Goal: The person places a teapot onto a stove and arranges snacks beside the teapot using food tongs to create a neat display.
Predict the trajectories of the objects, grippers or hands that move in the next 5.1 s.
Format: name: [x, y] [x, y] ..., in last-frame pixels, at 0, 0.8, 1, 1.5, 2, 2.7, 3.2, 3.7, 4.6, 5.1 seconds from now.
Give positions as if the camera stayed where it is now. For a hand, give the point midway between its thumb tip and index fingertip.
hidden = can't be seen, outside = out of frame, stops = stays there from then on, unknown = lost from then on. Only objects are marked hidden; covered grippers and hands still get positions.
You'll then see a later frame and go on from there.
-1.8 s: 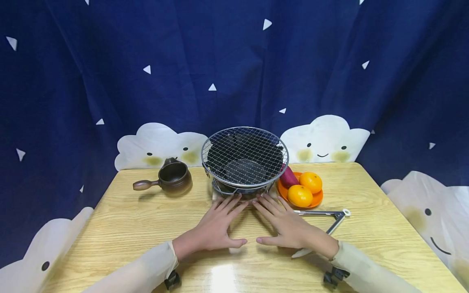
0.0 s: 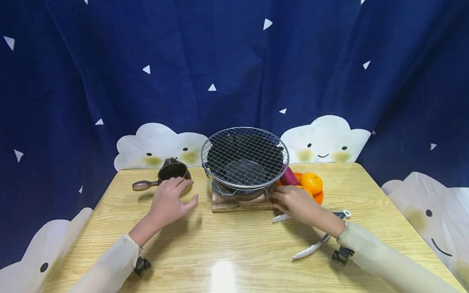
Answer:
brown side-handle teapot: [174, 173] [174, 173] [174, 173] [174, 179] [174, 179] [174, 179] [174, 179] [175, 178] [176, 176] [174, 163]
left hand: [197, 189] [161, 174] [156, 177] [153, 182] [155, 187] [155, 188] [156, 189] [157, 189] [157, 188] [155, 177]

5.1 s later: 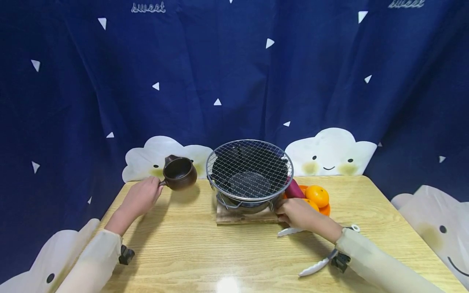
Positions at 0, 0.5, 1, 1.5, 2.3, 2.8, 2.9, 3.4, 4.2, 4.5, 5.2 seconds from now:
brown side-handle teapot: [180, 173] [179, 160] [183, 144] [205, 133] [235, 129] [246, 127] [246, 128] [249, 130] [249, 136] [251, 138] [250, 141]
left hand: [161, 187] [159, 174] [160, 158] [180, 145] [211, 138] [221, 136] [222, 135] [226, 137] [227, 141] stops

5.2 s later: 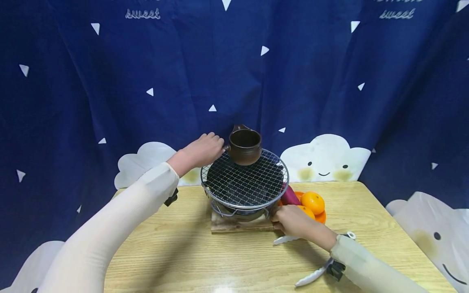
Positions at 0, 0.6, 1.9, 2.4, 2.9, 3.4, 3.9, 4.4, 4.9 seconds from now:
left hand: [222, 150] [221, 151] [223, 150] [207, 146] [196, 182] [211, 210] [216, 215] stops

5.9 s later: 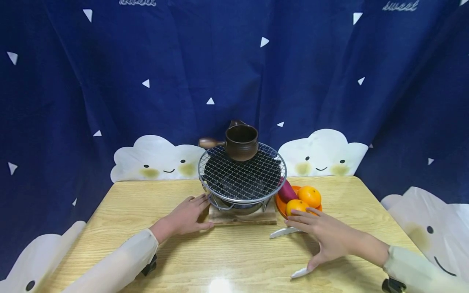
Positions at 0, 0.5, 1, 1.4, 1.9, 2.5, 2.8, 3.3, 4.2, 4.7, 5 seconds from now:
white-tipped metal tongs: [303, 271] [303, 271] [303, 271] [303, 271] [299, 269] [295, 272] [293, 275] [290, 275] [303, 258] [313, 236] [315, 225]
right hand: [297, 244] [299, 251] [295, 251] [286, 251] [291, 249] [290, 251] [286, 254] [286, 251] [294, 238] [308, 216] [312, 206]

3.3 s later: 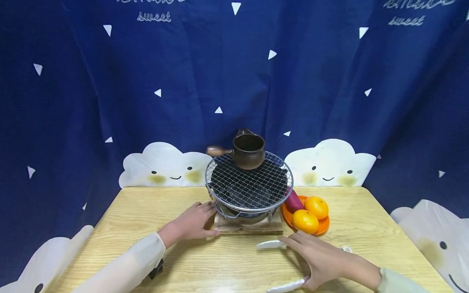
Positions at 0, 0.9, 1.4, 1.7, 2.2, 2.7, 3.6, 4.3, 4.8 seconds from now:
white-tipped metal tongs: [297, 284] [309, 263] [317, 242] [319, 231] [320, 219] [322, 210] [339, 209] [341, 213] [341, 214]
right hand: [292, 261] [301, 247] [315, 225] [319, 216] [321, 208] [325, 199] [342, 197] stops

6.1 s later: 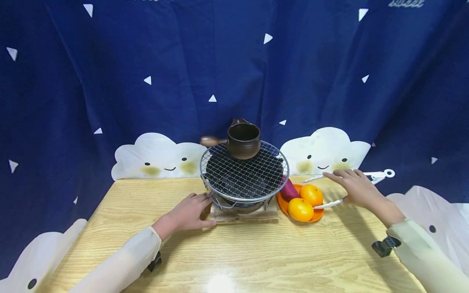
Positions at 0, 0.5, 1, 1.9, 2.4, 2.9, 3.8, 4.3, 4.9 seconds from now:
white-tipped metal tongs: [336, 203] [336, 201] [335, 201] [337, 199] [337, 193] [338, 181] [315, 165] [283, 167] [262, 169]
orange: [311, 195] [311, 195] [310, 194] [311, 192] [310, 185] [312, 168] [293, 141] [260, 143] [238, 149]
right hand: [335, 188] [335, 187] [336, 187] [337, 186] [338, 181] [340, 169] [325, 151] [293, 152] [272, 154]

